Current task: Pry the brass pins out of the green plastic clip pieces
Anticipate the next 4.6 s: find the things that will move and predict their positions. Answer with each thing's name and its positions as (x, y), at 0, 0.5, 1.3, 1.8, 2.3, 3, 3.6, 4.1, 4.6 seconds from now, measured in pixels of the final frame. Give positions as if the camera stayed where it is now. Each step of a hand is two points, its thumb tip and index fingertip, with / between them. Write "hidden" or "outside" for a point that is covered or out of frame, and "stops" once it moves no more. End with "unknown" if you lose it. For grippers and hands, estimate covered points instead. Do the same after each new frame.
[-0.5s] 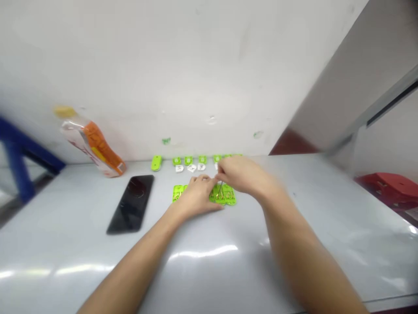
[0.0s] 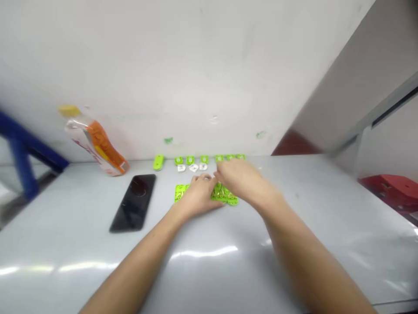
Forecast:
small screwdriver: (220, 184) (222, 179) (225, 179) (228, 183) (228, 183) (230, 183) (232, 181) (236, 186) hidden
left hand: (225, 204)/(222, 183) (224, 204)/(222, 184) (226, 204)/(223, 185) (225, 205)/(222, 180) (224, 204)/(222, 182) (225, 204)/(222, 181) (226, 204)/(223, 180) (237, 204)/(233, 183) (234, 202)/(233, 183)
right hand: (224, 174)/(226, 181) (224, 175)/(224, 175) (223, 179)/(223, 176) (230, 175)/(237, 181) unknown

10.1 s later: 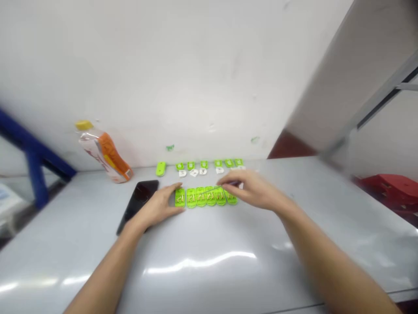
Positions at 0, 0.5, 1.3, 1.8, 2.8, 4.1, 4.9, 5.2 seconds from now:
small screwdriver: (229, 185) (222, 195) (222, 196) (217, 213) (224, 221) (216, 203) stops
green plastic clip piece: (180, 198) (193, 198) (194, 200) (204, 213) (207, 214) (180, 197) stops
left hand: (183, 207)/(182, 183) (202, 212)/(196, 185) (202, 203)/(198, 183) (213, 220)/(212, 197) (198, 212)/(210, 209) (184, 198)/(177, 187) (198, 213)/(198, 187) (203, 211)/(201, 188)
right hand: (225, 185)/(219, 186) (223, 196)/(220, 198) (222, 194)/(219, 200) (222, 218)/(212, 223) (227, 224)/(229, 229) (220, 206)/(210, 206) (223, 204)/(213, 204) (222, 207)/(213, 209)

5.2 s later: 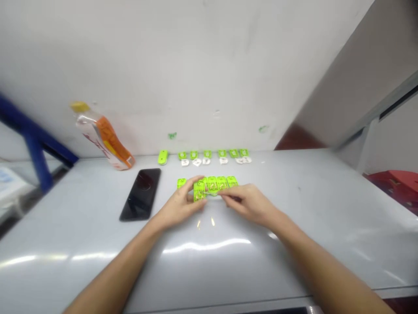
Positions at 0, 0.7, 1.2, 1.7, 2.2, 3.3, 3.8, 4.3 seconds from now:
small screwdriver: (221, 194) (220, 202) (217, 209) (220, 198) (218, 216) (222, 189) (223, 194) (221, 200)
green plastic clip piece: (199, 191) (206, 202) (214, 207) (213, 204) (191, 185) hidden hidden (193, 184)
green plastic clip piece: (206, 181) (206, 181) (206, 181) (206, 181) (206, 181) (203, 189) (206, 191) (210, 198)
left hand: (206, 201)/(204, 178) (213, 209)/(213, 185) (219, 217)/(219, 192) (218, 213)/(218, 191) (196, 189)/(192, 173) (208, 202)/(206, 177) (211, 196)/(208, 178) (215, 204)/(214, 184)
right hand: (226, 197)/(217, 200) (225, 205)/(213, 207) (214, 210)/(225, 218) (221, 200)/(229, 210) (225, 215)/(224, 223) (228, 193)/(219, 193) (228, 194)/(220, 198) (221, 201)/(216, 204)

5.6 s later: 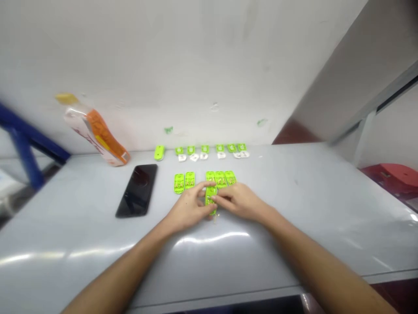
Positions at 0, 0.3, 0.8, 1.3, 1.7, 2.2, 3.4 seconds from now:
small screwdriver: hidden hidden (217, 209) (220, 193) (232, 180) (227, 184) (227, 189)
green plastic clip piece: (211, 200) (211, 200) (199, 178) stops
green plastic clip piece: (210, 176) (210, 176) (210, 176) (210, 176) (216, 185) (216, 184) (216, 192)
left hand: (217, 205)/(217, 185) (218, 207)/(219, 187) (202, 184)/(199, 166) (206, 185)/(208, 169) (216, 196)/(213, 173) (213, 197)/(213, 171) (216, 206)/(211, 173)
right hand: (215, 198)/(226, 208) (216, 197)/(226, 205) (221, 211)/(228, 219) (226, 195)/(231, 206) (233, 183)/(228, 182) (232, 186)/(225, 188) (231, 191)/(222, 192)

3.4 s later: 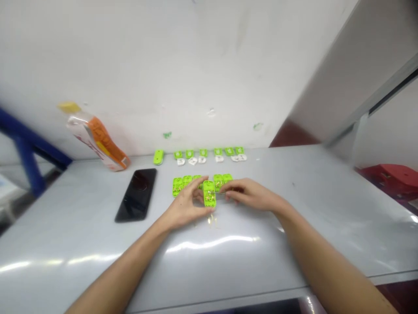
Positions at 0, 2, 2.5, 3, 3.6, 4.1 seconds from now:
small screwdriver: (224, 192) hidden (233, 181) (220, 186) (221, 192) (222, 194)
green plastic clip piece: (210, 194) (209, 184) hidden hidden hidden hidden
green plastic clip piece: (218, 182) (218, 182) (220, 183) (206, 186) (207, 186) (211, 193)
left hand: (213, 210)/(209, 176) (213, 196)/(212, 174) (224, 194)/(222, 172) (212, 199)/(206, 172) (213, 193)/(210, 173) (217, 198)/(215, 177)

